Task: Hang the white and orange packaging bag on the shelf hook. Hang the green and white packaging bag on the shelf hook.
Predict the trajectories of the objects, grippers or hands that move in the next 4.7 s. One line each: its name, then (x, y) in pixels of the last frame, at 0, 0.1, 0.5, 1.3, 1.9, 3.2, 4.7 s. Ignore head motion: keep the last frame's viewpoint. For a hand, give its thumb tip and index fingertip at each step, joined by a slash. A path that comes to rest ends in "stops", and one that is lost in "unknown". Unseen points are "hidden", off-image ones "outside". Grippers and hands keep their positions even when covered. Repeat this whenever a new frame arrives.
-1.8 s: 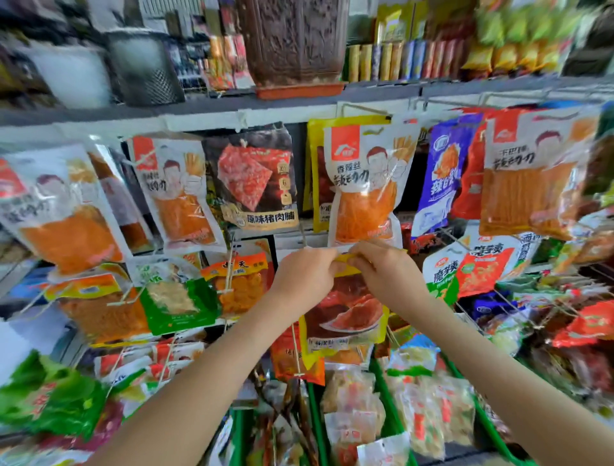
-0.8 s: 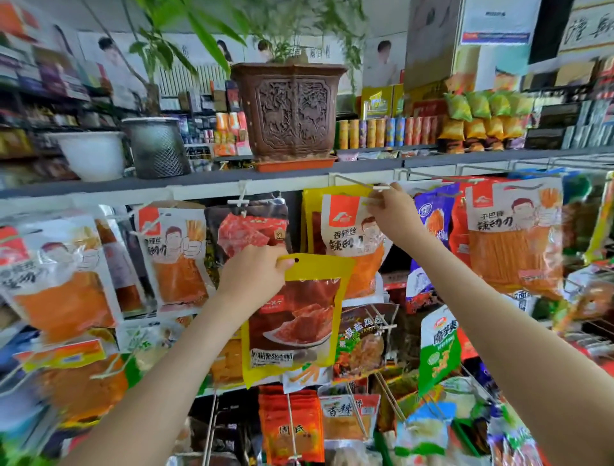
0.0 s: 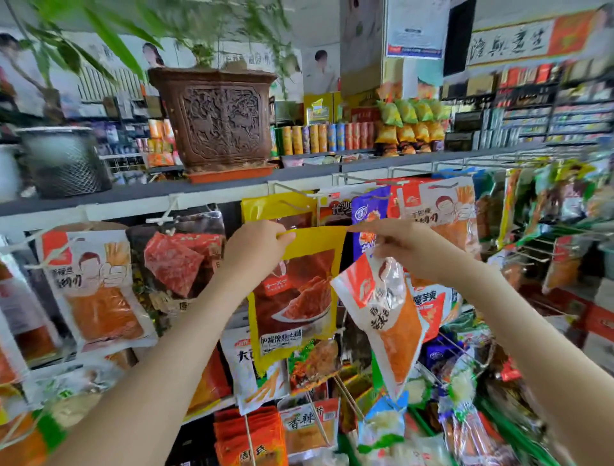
yellow pork jerky bag: (296, 293) (297, 289) (298, 270) (298, 253) (304, 239) (298, 269) (298, 269)
white and orange spicy strip bag: (386, 317) (376, 321) (347, 304) (349, 315) (340, 320) outside outside
left hand: (293, 227)/(281, 244) (299, 218)/(289, 232) (304, 199)/(298, 215) (289, 204)/(280, 201) (280, 252)/(292, 216) outside outside
right hand: (378, 244)/(347, 227) (370, 246)/(339, 227) (351, 234)/(324, 210) (355, 249)/(351, 252) (344, 258)/(341, 262) outside outside

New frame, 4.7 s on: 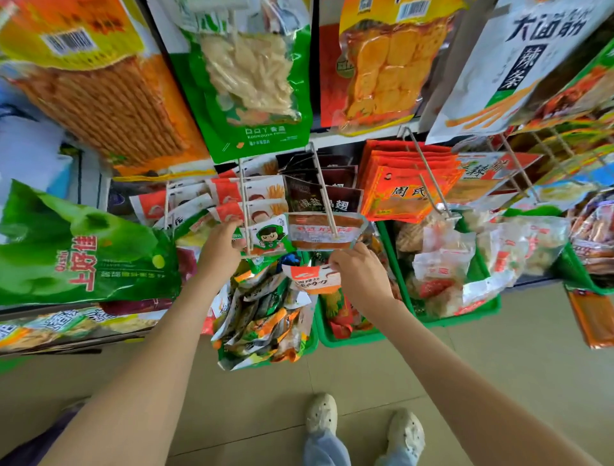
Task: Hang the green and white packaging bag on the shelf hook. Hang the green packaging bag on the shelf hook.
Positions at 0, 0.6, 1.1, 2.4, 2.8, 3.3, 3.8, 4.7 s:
white and orange spicy strip bag: (315, 279) (343, 289) (253, 274) (261, 242) (261, 242) hidden hidden hidden
green and white duck leg bag: (267, 240) (278, 289) (264, 310) (374, 354) outside outside hidden hidden
left hand: (241, 239)/(237, 217) (247, 291)/(249, 296) (229, 313)/(246, 311) (384, 303)/(379, 302) outside unknown
right hand: (352, 267)/(337, 265) (370, 274)/(358, 271) (272, 251)/(263, 250) (385, 309)/(380, 306) outside outside unknown

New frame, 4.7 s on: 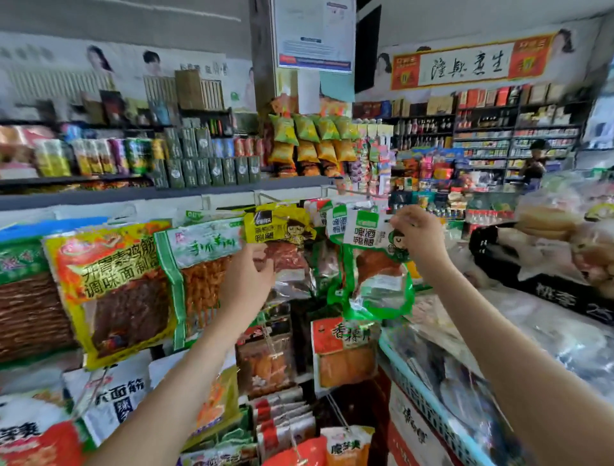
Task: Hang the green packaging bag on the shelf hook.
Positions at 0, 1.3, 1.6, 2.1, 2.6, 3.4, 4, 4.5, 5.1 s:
green and white duck leg bag: (376, 264) (357, 255) (361, 248) stops
green bag of skewered snacks: (203, 281) (203, 281) (203, 281) (214, 290) (208, 322) (248, 444) (233, 433) (236, 426) (250, 442)
small clear snack bag with red and black header: (266, 357) (266, 357) (266, 357) (266, 357) (266, 357) (266, 357) (266, 357) (253, 351) (278, 383)
left hand: (270, 256)/(267, 245) (240, 266)/(233, 253) (198, 242)/(191, 215) (186, 222)/(199, 222) (182, 235)/(194, 238) (241, 372)/(239, 389) (233, 365)/(235, 370) (223, 368)/(226, 377) (242, 392)/(241, 398)
right hand: (393, 216)/(391, 220) (372, 211)/(394, 207) (282, 236)/(280, 234) (218, 233)/(214, 206) (220, 231)/(219, 227) (240, 375)/(250, 385) (295, 342)/(280, 319) (275, 339)/(268, 331) (282, 371)/(277, 362)

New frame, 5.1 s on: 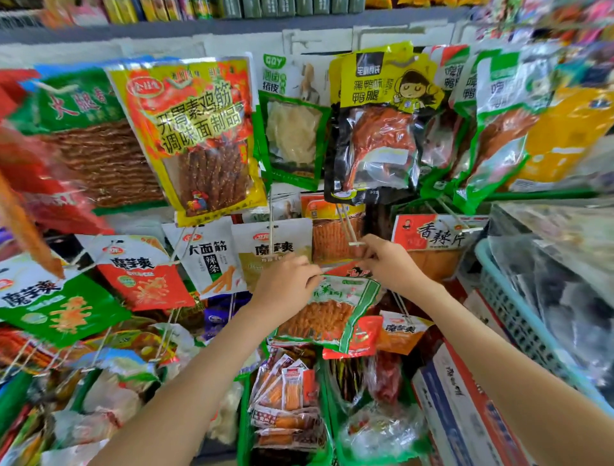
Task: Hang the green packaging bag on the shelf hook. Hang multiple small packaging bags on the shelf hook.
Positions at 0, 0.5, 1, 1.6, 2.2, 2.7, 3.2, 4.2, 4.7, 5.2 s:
green bag of skewered snacks: (322, 313) (346, 410) outside outside outside outside outside hidden hidden hidden
small clear snack bag with red and black header: (353, 270) hidden hidden hidden outside outside hidden hidden hidden hidden
green and white konjac snack bag: (53, 303) (53, 303) (53, 303) (53, 303) (53, 303) (53, 303) (53, 303) (53, 303) (62, 305) (22, 346)
left hand: (321, 273)/(319, 278) (355, 368)/(363, 367) outside outside outside outside/(320, 462) (136, 434)/(139, 423) outside outside outside
right hand: (362, 261)/(357, 251) (367, 384)/(365, 366) outside outside outside outside (152, 427)/(151, 410) outside/(6, 253) (4, 280)/(2, 274) outside

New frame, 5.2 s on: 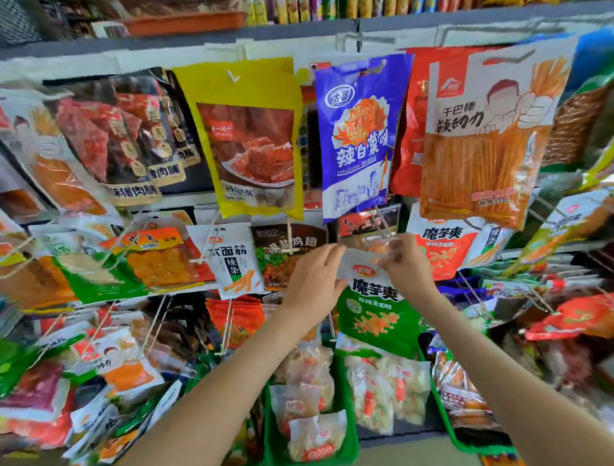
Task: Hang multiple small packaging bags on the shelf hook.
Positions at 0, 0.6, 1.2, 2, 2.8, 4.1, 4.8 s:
green and white konjac snack bag: (377, 306) (324, 331) (251, 312) (285, 334) (244, 359) (132, 324) (127, 350)
dark brown chicken wing bag: (286, 252) (286, 252) (290, 251) (292, 285) (255, 301) hidden hidden
orange and yellow tofu snack bag: (155, 258) (155, 258) (155, 258) (155, 258) (155, 258) (154, 258) (135, 286)
left hand: (348, 275)/(344, 241) (306, 294)/(309, 271) (225, 293)/(232, 291) (250, 319)/(252, 321) (213, 328)/(227, 291) (84, 312)/(88, 307) (80, 323)/(84, 320)
right hand: (381, 262)/(391, 247) (312, 294)/(307, 285) (310, 254)/(313, 215) (295, 271)/(299, 273) (248, 300)/(248, 301) (152, 251)/(152, 235) (118, 272)/(125, 280)

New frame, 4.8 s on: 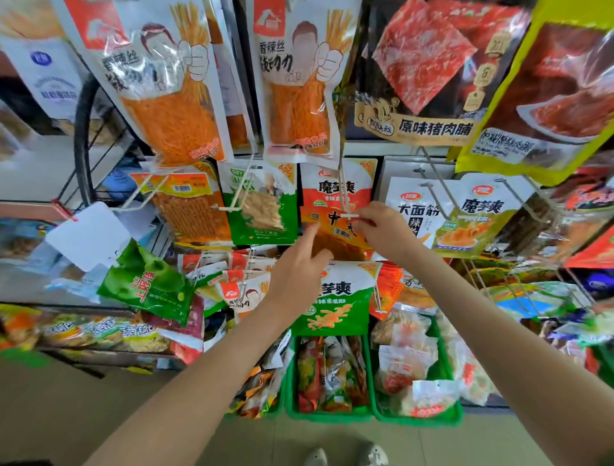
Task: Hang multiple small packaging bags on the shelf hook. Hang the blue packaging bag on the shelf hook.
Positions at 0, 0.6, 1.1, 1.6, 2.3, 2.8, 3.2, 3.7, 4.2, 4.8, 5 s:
green and white konjac snack bag: (334, 300) (337, 332) (425, 368) outside outside outside outside (612, 462) (601, 454) stops
orange and yellow tofu snack bag: (336, 235) (349, 276) (445, 310) hidden hidden outside (582, 461) hidden hidden hidden hidden
small green-edged bag of pale snacks: hidden hidden hidden (606, 316) (606, 316) (606, 316) (606, 316) (606, 316) (607, 317) (608, 319) (609, 328)
left hand: (314, 268)/(318, 265) (313, 295)/(331, 288) (407, 327)/(429, 316) outside outside outside (570, 459)/(567, 462) outside outside outside outside
right hand: (356, 220)/(359, 229) (358, 286)/(354, 289) (447, 335)/(448, 333) outside outside outside outside outside outside outside outside

